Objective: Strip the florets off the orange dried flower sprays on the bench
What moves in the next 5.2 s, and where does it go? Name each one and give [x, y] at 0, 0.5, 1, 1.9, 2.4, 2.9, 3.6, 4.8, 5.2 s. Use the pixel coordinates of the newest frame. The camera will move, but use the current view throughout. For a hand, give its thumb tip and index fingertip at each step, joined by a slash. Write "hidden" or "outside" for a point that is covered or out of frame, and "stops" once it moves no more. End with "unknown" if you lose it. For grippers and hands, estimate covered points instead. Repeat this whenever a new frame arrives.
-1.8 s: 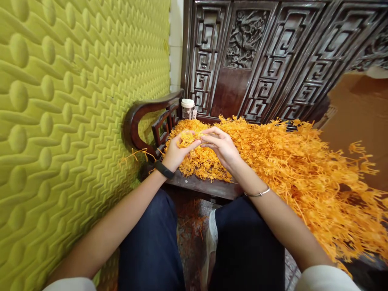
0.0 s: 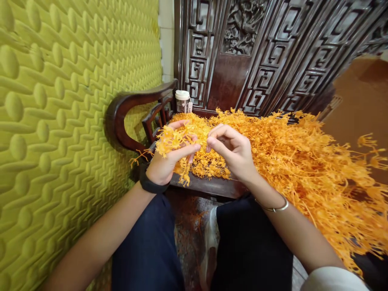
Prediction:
orange dried flower spray: [176, 141] [181, 142] [186, 145] [190, 155] [184, 156] [178, 155] [178, 150] [189, 158] [191, 163]
left hand: [203, 146]/[191, 123] [205, 147]/[195, 122] [205, 153]/[200, 132] [209, 168]/[210, 150] [205, 175]/[211, 147] [207, 181]/[214, 144] [195, 140]/[193, 124] [211, 163]/[209, 159] [215, 165]/[205, 170]
right hand: [210, 139]/[212, 145] [207, 137]/[210, 147] [208, 151]/[205, 149] [209, 173]/[217, 179] [209, 174]/[218, 182] [215, 163]/[223, 171] [229, 186]/[214, 180] [204, 144]/[198, 143] [199, 155]/[199, 151]

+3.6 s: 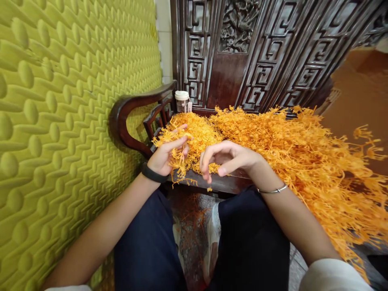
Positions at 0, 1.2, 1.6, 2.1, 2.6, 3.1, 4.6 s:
orange dried flower spray: [175, 147] [186, 154] [188, 159] [190, 164] [192, 170] [186, 169] [185, 166]
left hand: [189, 137]/[189, 122] [207, 158]/[205, 155] [211, 161]/[201, 166] unknown
right hand: [219, 177]/[206, 172] [200, 141]/[194, 140] [195, 151]/[195, 148] [204, 137]/[208, 137] [223, 122]/[227, 120] [210, 128]/[213, 129] [198, 130]/[205, 130]

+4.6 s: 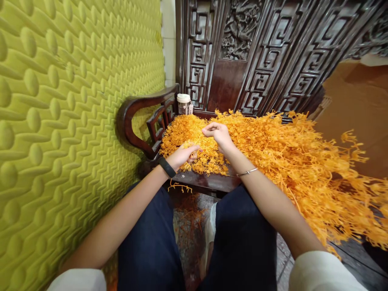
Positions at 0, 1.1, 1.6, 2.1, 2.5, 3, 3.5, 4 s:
orange dried flower spray: [187, 164] [194, 180] [191, 172] [187, 181] [194, 173] [195, 165] [194, 177] [199, 178]
left hand: [200, 147]/[201, 153] [219, 181]/[209, 185] [210, 171]/[207, 176] [214, 174]/[205, 175] [215, 168]/[204, 172] [211, 157]/[206, 159] [208, 173]/[206, 174] [215, 176]/[212, 174]
right hand: [199, 131]/[205, 131] [214, 131]/[215, 127] [199, 131]/[194, 134] [181, 141]/[181, 158] [204, 125]/[215, 136] [197, 122]/[203, 139] [216, 112]/[221, 126] [210, 122]/[210, 130]

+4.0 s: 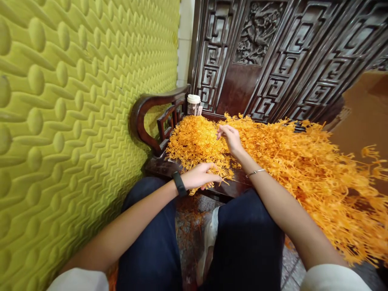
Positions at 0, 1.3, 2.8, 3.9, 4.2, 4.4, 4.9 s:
orange dried flower spray: [206, 179] [195, 153] [198, 166] [201, 153] stops
left hand: [223, 180]/[220, 177] [211, 164]/[201, 137] [209, 159]/[208, 154] [214, 157]/[208, 129] [208, 154]/[197, 126] [206, 154]/[196, 127] [209, 158]/[204, 131]
right hand: [221, 125]/[220, 132] [210, 132]/[203, 135] [209, 126]/[212, 138] [232, 131]/[224, 142] [238, 129]/[227, 144] [240, 128]/[223, 144] [228, 129]/[207, 146]

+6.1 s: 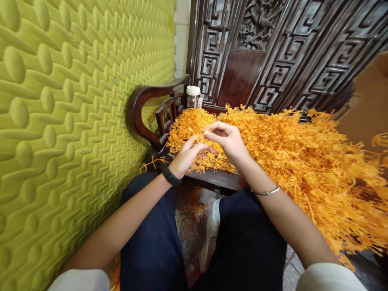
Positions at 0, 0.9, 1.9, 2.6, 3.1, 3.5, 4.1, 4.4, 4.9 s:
orange dried flower spray: [199, 144] [196, 160] [194, 172] [197, 167] [199, 168] [203, 168] [201, 164] [202, 164] [199, 169]
left hand: [209, 143]/[211, 138] [207, 137]/[208, 145] [211, 151]/[210, 156] [208, 148]/[212, 152] [212, 145]/[212, 155] [217, 151]/[215, 160] [215, 141]/[212, 152] [219, 142]/[216, 153] [212, 143]/[212, 154]
right hand: [204, 134]/[205, 133] [215, 124]/[220, 122] [259, 105]/[255, 110] [224, 111]/[212, 116] [229, 121]/[223, 122] [228, 120]/[222, 124] [231, 105]/[225, 114] [224, 110]/[231, 117] [263, 99]/[259, 111]

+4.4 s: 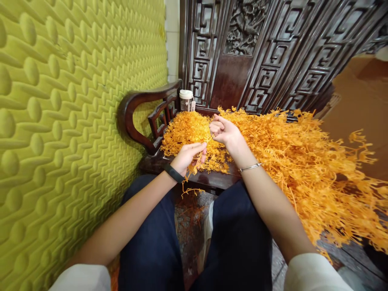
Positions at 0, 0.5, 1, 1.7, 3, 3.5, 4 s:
orange dried flower spray: [193, 167] [190, 171] [187, 162] [183, 155] [183, 165] stops
left hand: [208, 144]/[206, 155] [202, 145]/[202, 156] [183, 136]/[196, 140] [168, 129]/[186, 135] [188, 138]/[187, 145] [188, 138]/[184, 154] [185, 135]/[182, 153]
right hand: [214, 113]/[220, 120] [250, 102]/[247, 113] [225, 111]/[221, 115] [188, 126]/[175, 136] [220, 108]/[198, 121] [213, 112]/[195, 124] [210, 117]/[199, 129]

